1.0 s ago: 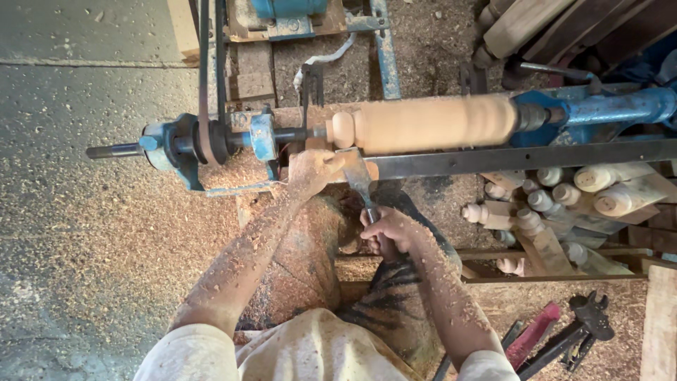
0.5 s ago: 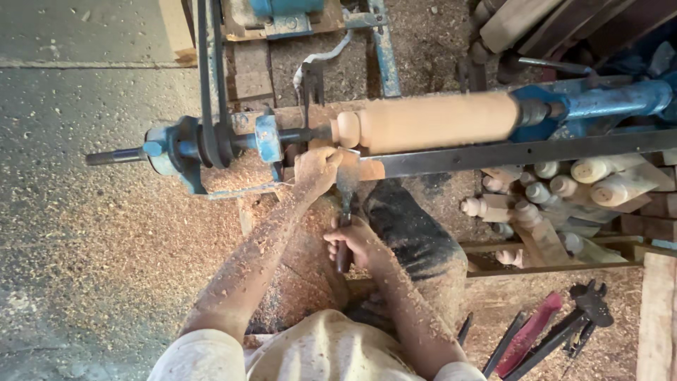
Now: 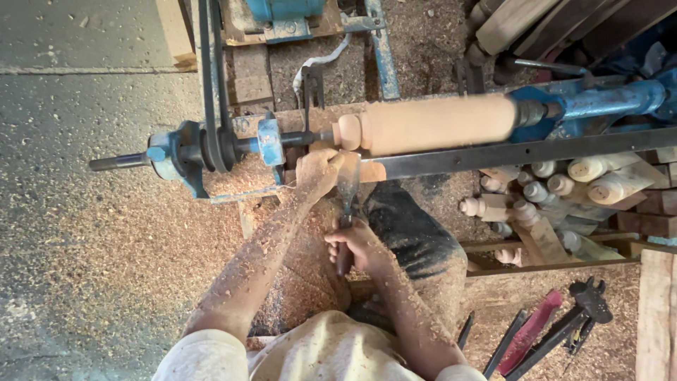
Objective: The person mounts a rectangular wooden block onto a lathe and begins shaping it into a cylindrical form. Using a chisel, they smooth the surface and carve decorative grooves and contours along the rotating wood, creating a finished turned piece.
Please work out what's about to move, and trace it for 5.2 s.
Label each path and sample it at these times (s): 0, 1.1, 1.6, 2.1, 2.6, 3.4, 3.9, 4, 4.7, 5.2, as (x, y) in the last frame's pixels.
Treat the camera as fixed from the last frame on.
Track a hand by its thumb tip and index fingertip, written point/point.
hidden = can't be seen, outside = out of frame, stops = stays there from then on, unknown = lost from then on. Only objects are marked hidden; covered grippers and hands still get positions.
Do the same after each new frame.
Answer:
wide flat chisel: (346, 213) (354, 200) (340, 210) (333, 201) (332, 202) (377, 226) (493, 306) stops
red sandpaper strip: (531, 330) (531, 330) (531, 330) (531, 330) (531, 330) (531, 330) (531, 330) (553, 275) (384, 251) (323, 225)
left hand: (341, 155)/(340, 156) (334, 162)/(334, 151) (339, 164)/(326, 156) (334, 148)/(334, 153) (332, 149)/(330, 156) (333, 200)/(303, 169) (374, 231)/(365, 198) (371, 234)/(363, 203) (359, 238)/(364, 223) (335, 261)/(363, 244)
right hand: (324, 239)/(333, 231) (343, 228)/(357, 216) (328, 244)/(345, 215) (317, 230)/(333, 208) (315, 233)/(335, 209) (395, 263)/(402, 235) (518, 306)/(526, 299) (535, 302)/(544, 303) (392, 268)/(376, 269) (378, 266)/(360, 257)

